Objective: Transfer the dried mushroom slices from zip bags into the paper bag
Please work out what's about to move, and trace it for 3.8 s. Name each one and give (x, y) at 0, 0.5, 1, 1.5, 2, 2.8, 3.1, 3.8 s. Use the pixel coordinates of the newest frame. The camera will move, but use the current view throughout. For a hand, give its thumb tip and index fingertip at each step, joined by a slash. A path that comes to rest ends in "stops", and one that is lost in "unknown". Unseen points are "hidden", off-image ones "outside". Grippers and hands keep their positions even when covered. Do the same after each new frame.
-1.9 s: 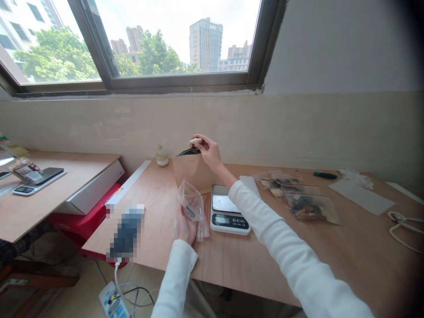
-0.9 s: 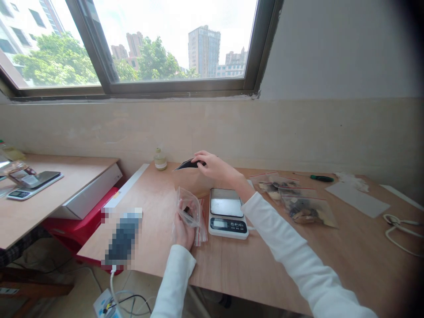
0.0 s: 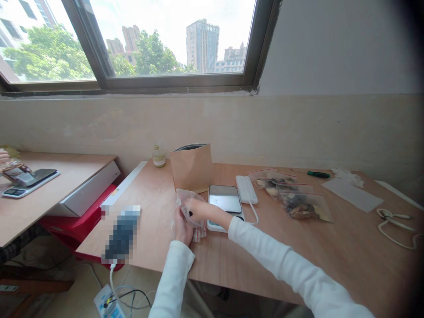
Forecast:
clear zip bag: (188, 207) (189, 204) (188, 201) (190, 203) (190, 203) (190, 203) (194, 204) (209, 209)
dark dried mushroom slice: (191, 208) (194, 209) (193, 202) (189, 143) hidden hidden hidden hidden

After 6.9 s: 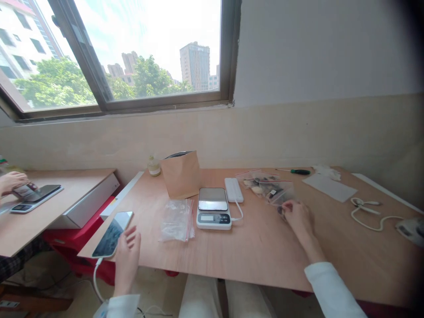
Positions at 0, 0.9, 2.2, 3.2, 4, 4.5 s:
zip bag of dried mushrooms: (285, 200) (233, 233) (223, 233) (195, 196) hidden hidden
right hand: (288, 206)/(285, 208) (229, 241)/(225, 243) (226, 236)/(224, 239) (218, 188)/(215, 188) (178, 201)/(176, 196) (176, 205)/(178, 204)

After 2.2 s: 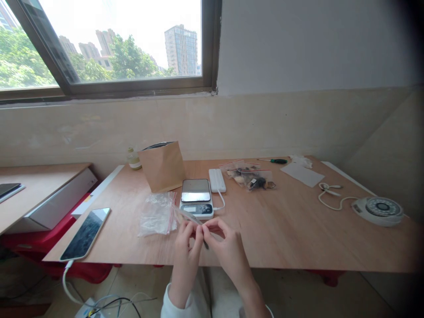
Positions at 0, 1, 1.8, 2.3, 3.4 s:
zip bag of dried mushrooms: (196, 226) (173, 190) hidden hidden (163, 198)
bunch of brown mushroom slices: hidden hidden (162, 200) (161, 197) (157, 137)
left hand: (200, 227)/(203, 238) (164, 192)/(173, 186) unknown
right hand: (203, 228)/(201, 231) (195, 180)/(193, 180) (157, 196)/(156, 190) (155, 200)/(158, 199) (156, 143)/(154, 140)

